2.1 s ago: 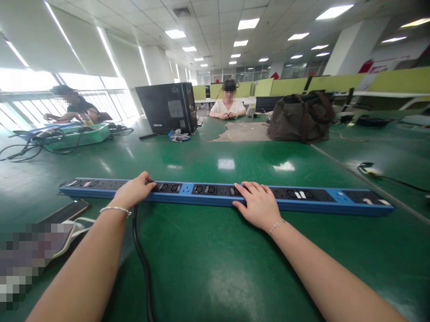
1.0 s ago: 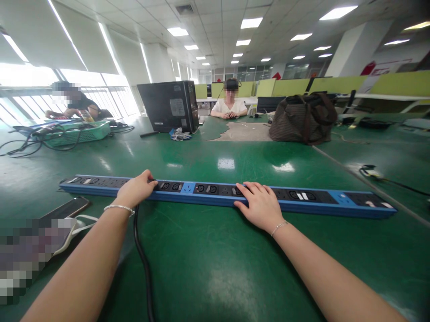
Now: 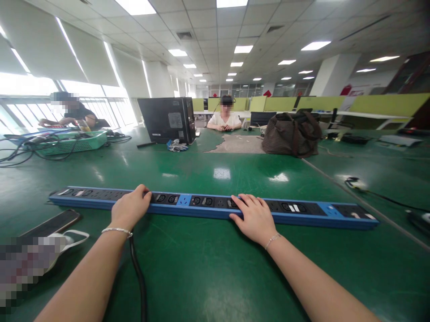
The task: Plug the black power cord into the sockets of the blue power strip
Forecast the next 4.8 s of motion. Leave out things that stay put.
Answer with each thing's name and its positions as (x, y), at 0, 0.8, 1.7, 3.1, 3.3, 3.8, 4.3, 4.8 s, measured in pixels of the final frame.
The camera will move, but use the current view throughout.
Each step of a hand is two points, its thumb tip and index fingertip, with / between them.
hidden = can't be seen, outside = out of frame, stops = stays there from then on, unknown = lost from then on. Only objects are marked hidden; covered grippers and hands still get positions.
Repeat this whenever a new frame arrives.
black power cord with plug: (136, 263) (130, 250) (166, 256) (169, 260) (171, 260) (171, 260) (169, 257) (159, 244)
left hand: (151, 192)/(148, 195) (143, 184)/(144, 185) (179, 193)/(176, 195) (185, 195)/(181, 196) (185, 196)/(181, 197) (185, 195)/(182, 197) (185, 195)/(182, 196) (167, 173)/(162, 173)

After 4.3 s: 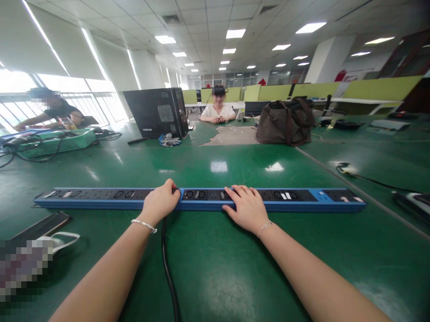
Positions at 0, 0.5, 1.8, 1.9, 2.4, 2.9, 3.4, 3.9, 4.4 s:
black power cord with plug: (164, 251) (150, 240) (192, 249) (193, 249) (194, 249) (196, 249) (200, 249) (200, 243) (203, 246)
left hand: (177, 190)/(175, 191) (154, 168)/(150, 168) (212, 187)/(208, 188) (212, 187)/(209, 187) (213, 187)/(210, 187) (214, 188)/(211, 188) (214, 190)/(211, 190) (213, 186)/(211, 192) (207, 202)/(205, 187)

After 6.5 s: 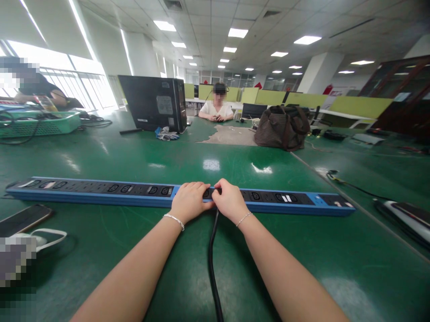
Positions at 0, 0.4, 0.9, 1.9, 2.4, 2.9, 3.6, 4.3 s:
black power cord with plug: (210, 250) (212, 250) (215, 242) (277, 255) (278, 256) (280, 259) (279, 256) (283, 257)
right hand: (217, 191)/(214, 190) (217, 191)/(214, 189) (224, 177)/(221, 175) (273, 190)/(273, 192) (268, 194)/(268, 193) (268, 194)/(269, 194) (268, 195)/(269, 194) (272, 193)/(271, 191)

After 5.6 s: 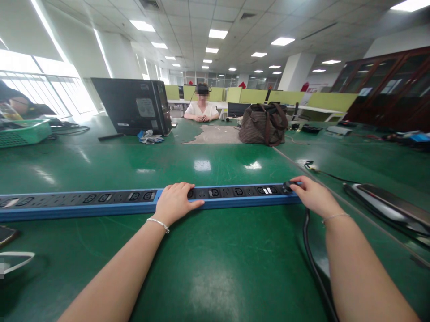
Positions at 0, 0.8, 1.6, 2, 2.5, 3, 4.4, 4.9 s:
black power cord with plug: (308, 249) (307, 249) (307, 249) (308, 248) (311, 249) (320, 252) stops
right hand: (291, 186)/(290, 184) (286, 187)/(285, 185) (285, 189)/(285, 186) (285, 191)/(285, 185) (291, 186)/(291, 181) (304, 184)/(304, 180) (295, 188)/(296, 186) (296, 186)/(296, 186)

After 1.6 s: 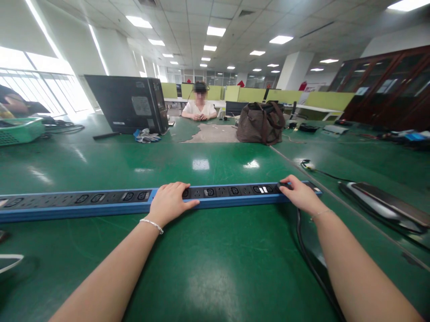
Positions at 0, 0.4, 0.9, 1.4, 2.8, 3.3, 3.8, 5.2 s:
black power cord with plug: (302, 247) (303, 247) (305, 247) (315, 250) (315, 251) (316, 250) (317, 252) (331, 253)
right hand: (281, 188)/(281, 185) (281, 190)/(281, 184) (287, 185)/(287, 179) (300, 183)/(300, 179) (291, 187)/(292, 184) (292, 185)/(292, 185) (291, 185)/(291, 184) (314, 176)/(314, 175)

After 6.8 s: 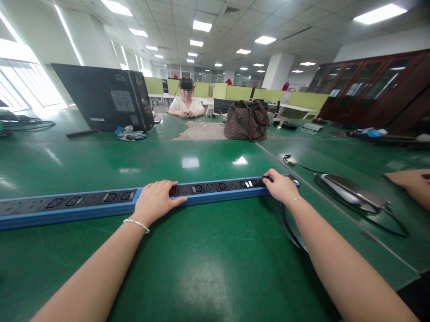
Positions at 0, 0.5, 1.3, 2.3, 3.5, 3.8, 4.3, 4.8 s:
black power cord with plug: (289, 232) (289, 229) (288, 229) (288, 227) (298, 226) stops
right hand: (264, 179)/(265, 178) (264, 180)/(264, 179) (265, 180)/(265, 178) (267, 179)/(264, 177) (278, 175)/(278, 175) (277, 176)/(277, 176) (274, 177)/(272, 176) (273, 178)/(272, 176)

